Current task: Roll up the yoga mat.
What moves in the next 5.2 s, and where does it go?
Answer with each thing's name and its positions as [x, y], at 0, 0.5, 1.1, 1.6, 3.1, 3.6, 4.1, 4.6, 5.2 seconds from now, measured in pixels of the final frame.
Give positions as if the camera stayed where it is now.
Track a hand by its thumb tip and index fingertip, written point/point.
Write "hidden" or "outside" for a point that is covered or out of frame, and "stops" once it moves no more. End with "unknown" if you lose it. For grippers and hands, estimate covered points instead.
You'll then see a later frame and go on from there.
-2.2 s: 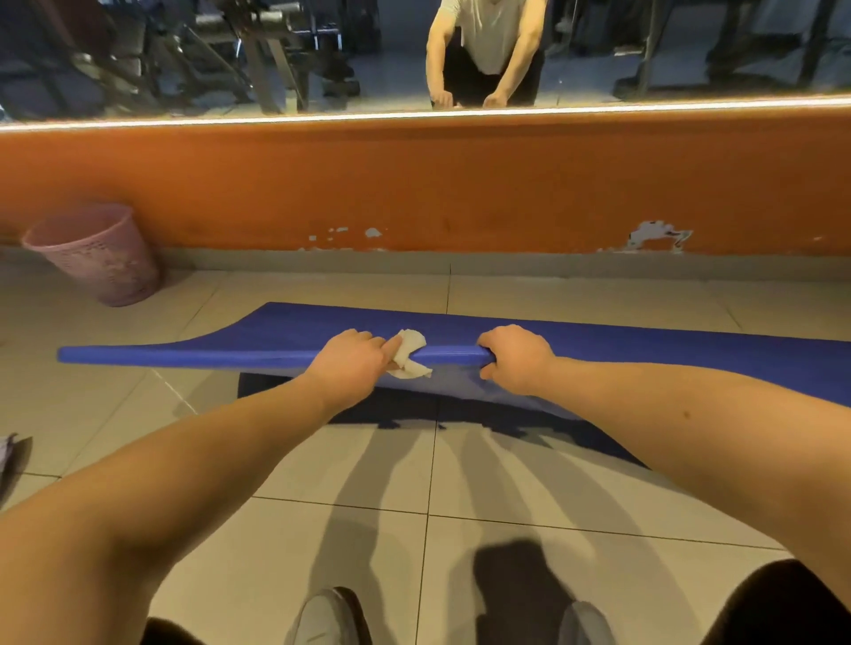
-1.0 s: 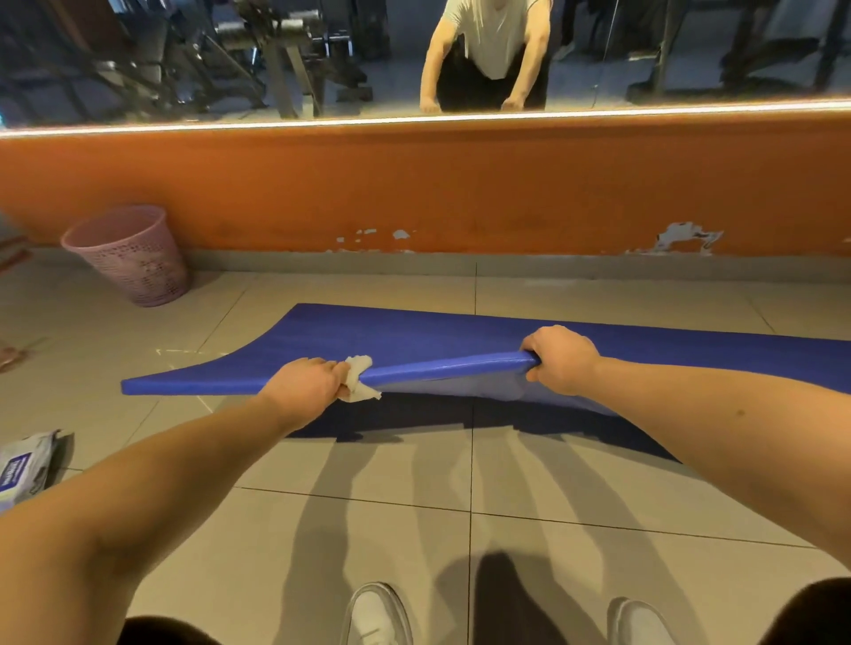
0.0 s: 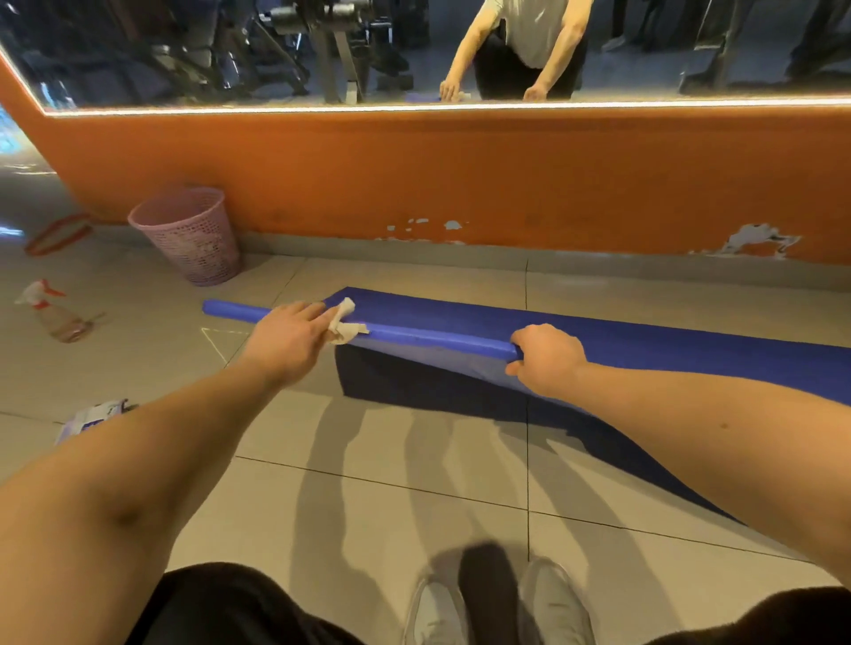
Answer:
blue yoga mat: [605, 351] [594, 350] [584, 352] [587, 352] [576, 342] [546, 344] [547, 359] [529, 358] [531, 361]
white wet wipe: [344, 323] [453, 349] [387, 328] [420, 342] [448, 343] [347, 350] [363, 363] [345, 350] [341, 365]
left hand: [325, 332]/[338, 300] [431, 348]/[439, 331] [378, 331]/[381, 312] [395, 353]/[422, 323] [418, 364]/[440, 350] [336, 366]/[338, 361] [350, 370]/[349, 363] [314, 359]/[331, 342] [317, 366]/[353, 336]
right hand: [516, 360]/[522, 359] [511, 364]/[520, 365] [509, 358]/[516, 359] [504, 368]/[513, 366] [499, 380]/[514, 374] [499, 391]/[488, 375] [477, 409]/[465, 391] [389, 370]/[398, 368] [385, 381]/[388, 376]

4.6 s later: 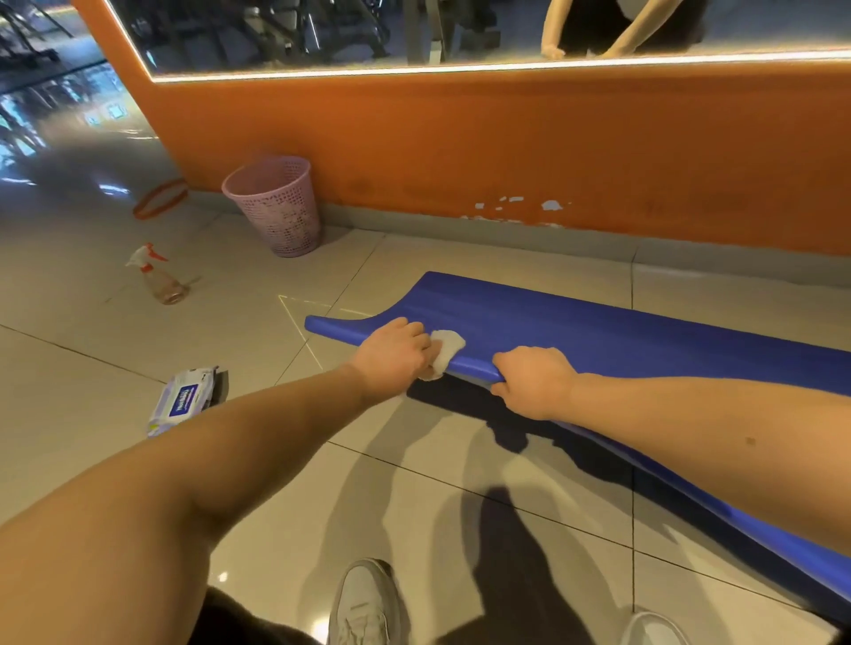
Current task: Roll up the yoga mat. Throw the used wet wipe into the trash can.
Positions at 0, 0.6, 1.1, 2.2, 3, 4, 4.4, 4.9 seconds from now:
blue yoga mat: [632, 366] [634, 370] [642, 368] [657, 414] [618, 395] stops
white wet wipe: [444, 351] [440, 369] [357, 353] [308, 365] [345, 401] [224, 395] outside outside
left hand: [412, 359]/[429, 341] [414, 367]/[456, 337] [327, 357]/[350, 338] [293, 362]/[290, 362] [333, 399]/[323, 401] [206, 403]/[203, 404] outside outside
right hand: [493, 380]/[503, 378] [488, 392]/[491, 386] [487, 393]/[491, 391] [473, 469]/[469, 448] [351, 396]/[344, 403] [221, 384]/[218, 395] outside outside

